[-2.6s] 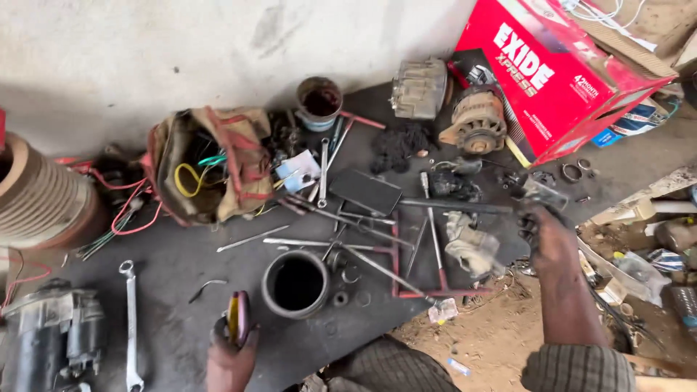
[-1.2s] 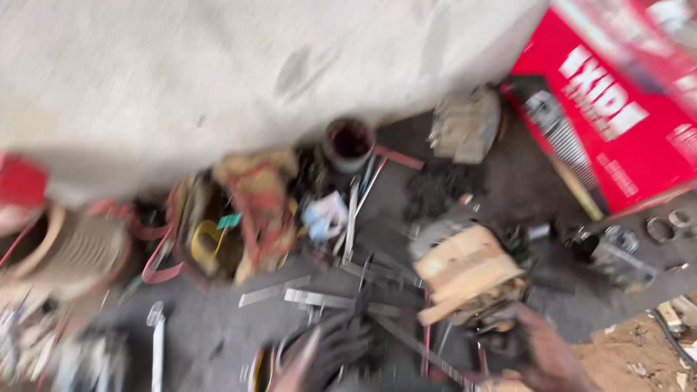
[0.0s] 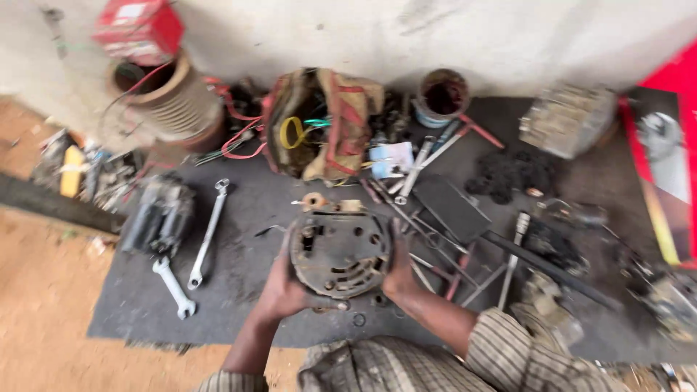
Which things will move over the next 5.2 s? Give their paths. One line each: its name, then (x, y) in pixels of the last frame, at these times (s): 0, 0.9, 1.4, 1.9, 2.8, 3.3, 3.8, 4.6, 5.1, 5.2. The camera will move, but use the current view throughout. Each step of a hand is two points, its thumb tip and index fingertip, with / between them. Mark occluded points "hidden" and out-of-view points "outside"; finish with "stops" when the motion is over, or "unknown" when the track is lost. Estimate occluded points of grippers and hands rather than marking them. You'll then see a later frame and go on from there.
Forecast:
rusty alternator with black cover: (339, 253) (309, 251) (291, 261) (269, 273) (223, 292) hidden hidden (193, 254) stops
steel starter pinion drive: (359, 252) (359, 252) (359, 252) (359, 252) (359, 252) (359, 252) (359, 252) (350, 246) (343, 242) (335, 240)
round black gear carrier with shaft: hidden hidden hidden hidden hidden hidden hidden (493, 278) (496, 250) (500, 244)
left hand: (336, 302)/(297, 215) (280, 303)/(266, 256) unknown
right hand: (397, 226)/(371, 220) outside (549, 244)/(550, 236) (389, 253)/(378, 242) (240, 239)/(257, 239) (365, 307)/(344, 286) (482, 342)/(510, 297) (498, 318)/(509, 272) (486, 270)/(497, 240) (492, 263)/(495, 237)

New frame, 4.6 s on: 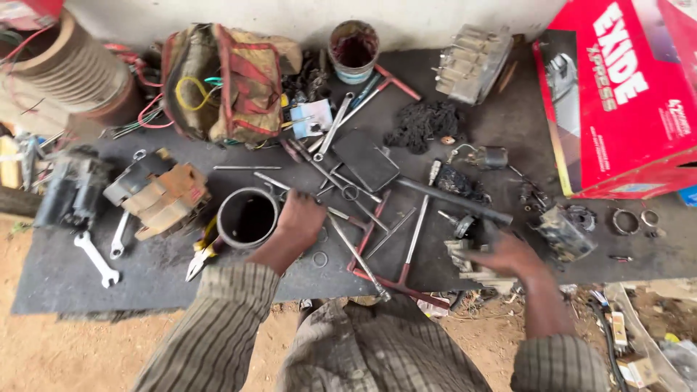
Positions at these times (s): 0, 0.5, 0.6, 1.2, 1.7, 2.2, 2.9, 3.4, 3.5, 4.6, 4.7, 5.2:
cast aluminium starter nose housing: (477, 265) (477, 265) (477, 265) (477, 265) (477, 265) (477, 265) (486, 242) (411, 205) (378, 205) (239, 213) stops
steel starter pinion drive: (338, 192) (323, 194) (313, 191) (303, 292) (331, 312) (338, 291) (310, 269) (271, 265) (265, 267) hidden hidden (244, 273)
round black gear carrier with shaft: (465, 226) (470, 200) (474, 193) (396, 261) (361, 301) (369, 285) (303, 243) (263, 240) (256, 242) (167, 187) (185, 183) (244, 230)
left hand: (314, 218)/(318, 209) (332, 211)/(321, 199) (332, 201)/(321, 186) (315, 295)/(304, 276) (343, 337)/(327, 280) (352, 316)/(335, 254) (288, 243)/(313, 247) (241, 243)/(274, 237) (228, 244)/(262, 236) (134, 166)/(171, 141) (135, 153)/(190, 135) (202, 240)/(240, 213)
right hand: (466, 263)/(483, 221) (459, 219)/(473, 191) (465, 212)/(471, 187) (407, 281)/(393, 236) (364, 330)/(337, 276) (383, 264)/(381, 264) (476, 267)/(525, 246) (432, 216)/(429, 190) (398, 218)/(388, 183) (196, 215)/(117, 171) (211, 204)/(145, 172) (270, 240)/(265, 179)

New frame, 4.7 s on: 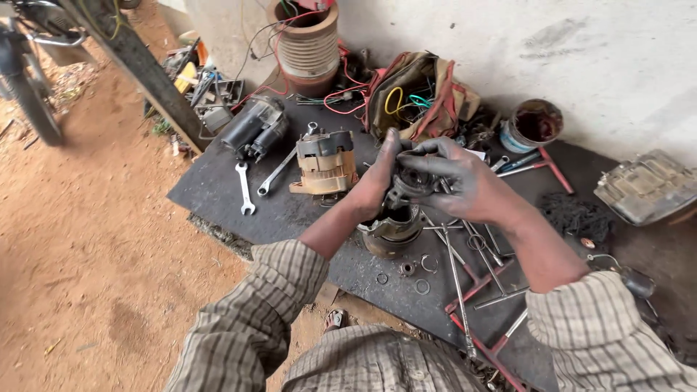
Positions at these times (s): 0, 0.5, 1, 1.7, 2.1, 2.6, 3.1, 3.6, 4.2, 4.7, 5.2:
steel starter pinion drive: hidden (422, 275) (378, 308) (368, 300) (404, 281) (415, 280) (421, 282) (430, 282) (452, 287) (449, 288) (448, 292)
round black gear carrier with shaft: (412, 177) (441, 240) (377, 270) (370, 267) (409, 246) (424, 241) (430, 245) (435, 244) (464, 248) (462, 250) (452, 254)
grey forked shift lever: hidden hidden hidden hidden (520, 224) (462, 274) (463, 270) (498, 277) (471, 280) (474, 274) (464, 278)
left hand: (391, 136)/(420, 139) (414, 232)/(437, 223) (377, 282)/(384, 254) (350, 252)/(368, 254) (391, 226)/(417, 243) (406, 226)/(429, 242) (417, 235)/(442, 252) (422, 235)/(441, 250) (448, 238)/(461, 231) (452, 234)/(467, 245) (458, 238)/(461, 255)
right hand: (424, 204)/(402, 156) (456, 260)/(473, 206) (479, 260)/(480, 248) (456, 194)/(450, 189) (513, 228)/(506, 214) (465, 292)/(466, 272) (466, 282)/(469, 265) (499, 287)/(501, 274) (470, 290)/(486, 279) (467, 291)/(493, 279) (462, 278)/(481, 265)

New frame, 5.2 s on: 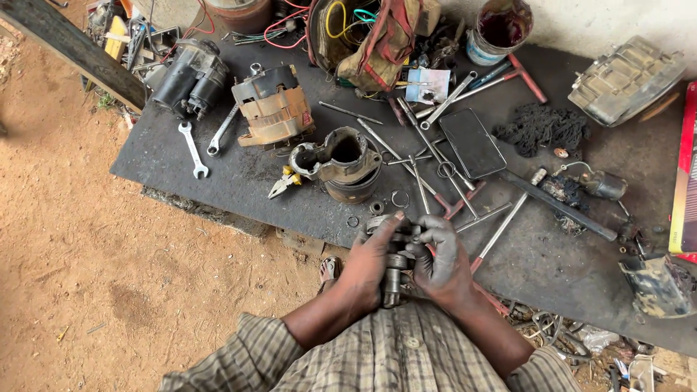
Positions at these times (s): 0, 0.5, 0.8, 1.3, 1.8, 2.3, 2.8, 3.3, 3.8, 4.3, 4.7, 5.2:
grimy cylindrical motor housing: (657, 286) (657, 286) (657, 286) (657, 286) outside outside (622, 320) outside outside stops
steel starter pinion drive: (394, 270) (384, 273) (396, 282) (391, 277) (407, 282) hidden hidden hidden hidden hidden hidden hidden
round black gear carrier with shaft: (392, 229) (386, 235) (399, 244) (393, 243) (408, 244) (420, 251) (413, 276) (404, 260) (436, 250) (426, 264) (497, 310) (494, 322)
grey forked shift lever: (408, 250) (405, 250) (418, 263) hidden hidden hidden (429, 324) (447, 305) (463, 288) (454, 297) (516, 360) (501, 375)
internal-toothed ring gear: hidden outside outside outside outside outside outside outside outside outside outside (627, 345)
left hand: (392, 212)/(402, 226) (366, 213)/(399, 232) (384, 223)/(407, 230) (375, 226)/(399, 229) (384, 224)/(411, 222) (409, 252)/(401, 230) (414, 298)/(420, 264) (402, 277)/(403, 242) (436, 266)/(436, 238) (428, 281)/(422, 246) (499, 356)/(513, 279) (471, 356)/(496, 309)
right hand: (410, 249)/(422, 233) (518, 219)/(520, 201) (633, 166)/(654, 157) outside (608, 279)/(687, 265) outside/(677, 253) (519, 301)/(523, 231) (615, 264)/(613, 252) (681, 254)/outside (694, 251)/outside outside (547, 365)/(542, 291)

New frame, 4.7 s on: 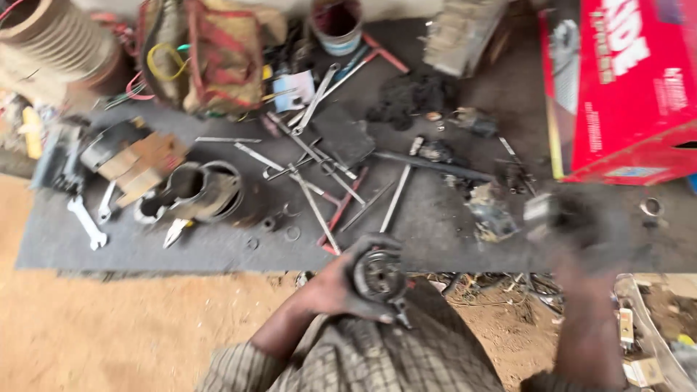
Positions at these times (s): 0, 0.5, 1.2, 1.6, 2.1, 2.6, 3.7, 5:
round black gear carrier with shaft: (379, 275) (398, 284) (397, 293) (395, 298) (402, 312) (398, 314) (404, 305) (397, 303)
grey forked shift lever: (401, 316) (410, 331) (411, 339) hidden hidden hidden hidden hidden
internal-toothed ring gear: (541, 216) (379, 289) (385, 291) (389, 291) (401, 295) (399, 300) (395, 299) (390, 293)
left hand: (385, 317)/(390, 242) (380, 322)/(400, 272) (377, 342)/(408, 278) (402, 351)/(413, 265) (403, 350)/(414, 262) (413, 347)/(414, 254) (414, 353)/(418, 271) (414, 349)/(409, 265)
right hand: (549, 218)/(574, 185) (419, 313)/(399, 248) (437, 320)/(403, 256) (412, 334)/(423, 276) (438, 353)/(410, 310) (420, 346)/(407, 288) (432, 369)/(436, 277) (426, 349)/(422, 276)

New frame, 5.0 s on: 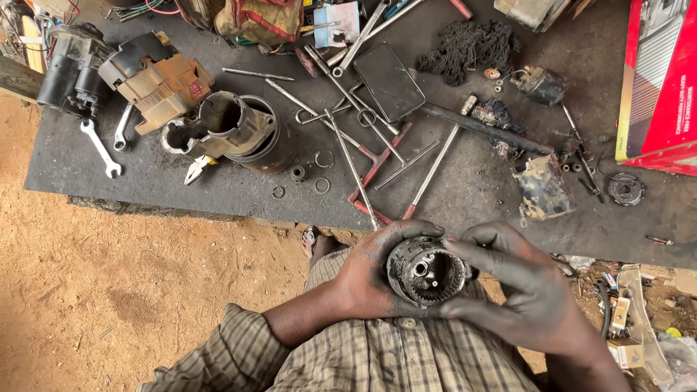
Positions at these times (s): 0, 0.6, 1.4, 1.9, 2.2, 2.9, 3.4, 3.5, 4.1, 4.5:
round black gear carrier with shaft: (419, 270) (412, 257) (410, 253) (409, 250) (407, 249) (408, 252) (404, 249) (410, 261) stops
internal-toothed ring gear: (432, 274) (422, 258) (421, 251) (426, 250) (419, 254) (418, 253) (434, 261) (428, 241) (422, 253) (421, 255)
left hand: (435, 318)/(435, 232) (434, 309)/(429, 222) (426, 305)/(420, 217) (433, 298)/(418, 212) (434, 293)/(415, 210) (428, 292)/(410, 211) (426, 297)/(415, 211) (427, 305)/(423, 217) (431, 309)/(427, 208) (428, 309)/(426, 207)
right hand: (448, 320)/(451, 245) (450, 260)/(442, 235) (447, 245)/(434, 221) (453, 253)/(442, 225) (444, 258)/(435, 230) (440, 308)/(432, 267) (467, 261)/(461, 249) (464, 239)/(454, 239) (451, 255)/(432, 225) (442, 287)/(428, 225)

